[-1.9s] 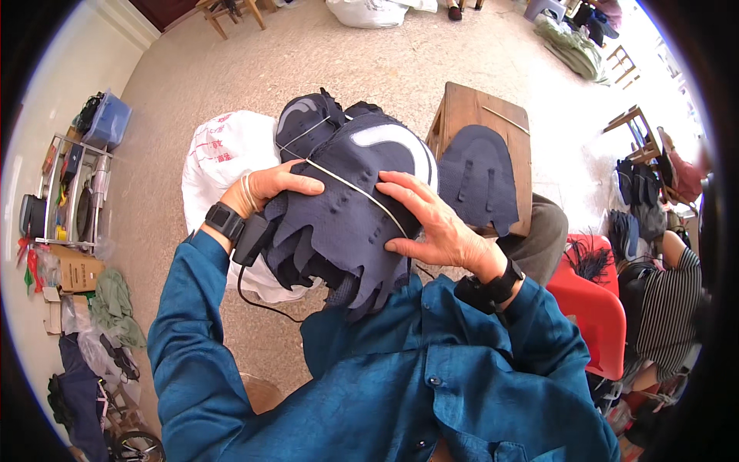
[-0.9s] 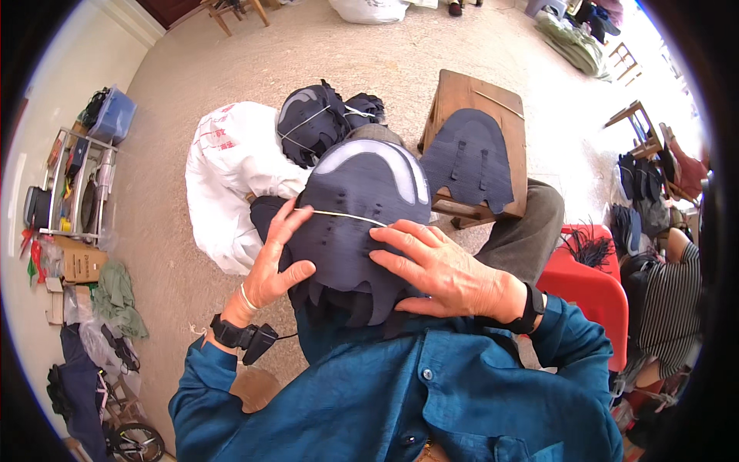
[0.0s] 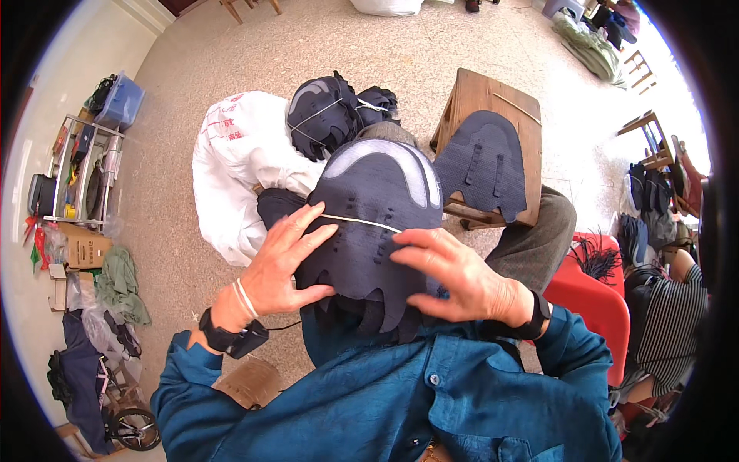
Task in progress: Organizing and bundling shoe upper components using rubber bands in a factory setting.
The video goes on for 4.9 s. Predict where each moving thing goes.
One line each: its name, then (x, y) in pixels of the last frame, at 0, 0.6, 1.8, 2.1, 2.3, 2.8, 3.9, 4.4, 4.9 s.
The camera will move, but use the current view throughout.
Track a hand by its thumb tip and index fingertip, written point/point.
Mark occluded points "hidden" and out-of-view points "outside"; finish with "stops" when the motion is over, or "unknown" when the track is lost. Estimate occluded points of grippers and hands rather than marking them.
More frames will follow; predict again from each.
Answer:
banded bundle of navy shoe uppers with grey toe stripe: (368, 233) (374, 231) (379, 221) (380, 219) (381, 220) (379, 224) (382, 220) stops
left hand: (319, 288)/(337, 228) (341, 302)/(352, 221) (355, 171)/(362, 177) (354, 169)/(363, 170) (360, 168)/(370, 171) (365, 168)/(372, 171) (357, 171)/(365, 174) stops
right hand: (417, 293)/(401, 255) (414, 249)/(404, 240) (441, 191)/(422, 190) (439, 192)/(423, 191) (441, 190)/(428, 190) stops

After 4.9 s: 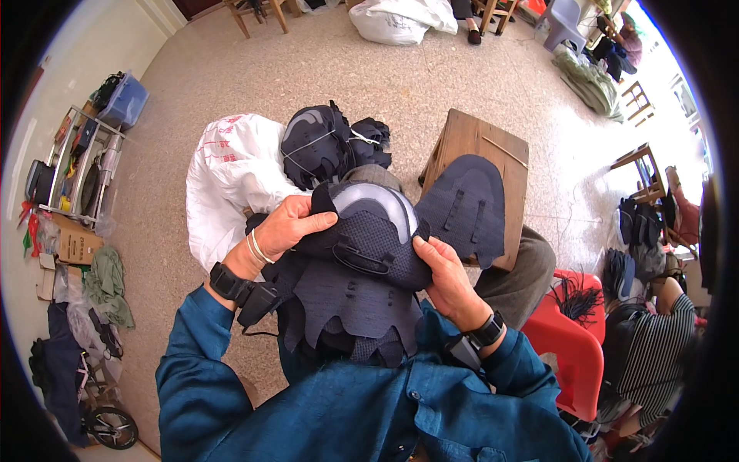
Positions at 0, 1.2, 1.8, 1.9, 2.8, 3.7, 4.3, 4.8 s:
banded bundle of navy shoe uppers with grey toe stripe: (358, 264) (297, 236) (262, 197) (265, 191) (295, 146) stops
left hand: (334, 219)/(345, 217) (252, 249)/(273, 225) (225, 207)/(239, 198) (230, 193)/(241, 187) (302, 158)/(289, 136) (458, 225)/(464, 181) (462, 239)/(473, 201) (437, 191)/(435, 153)
right hand: (418, 238)/(401, 239) (326, 254)/(334, 193) (466, 195)/(470, 172) (465, 202)/(470, 175) (466, 207)/(471, 178) (497, 257)/(507, 240) (487, 229)/(484, 210) (498, 230)/(494, 208)

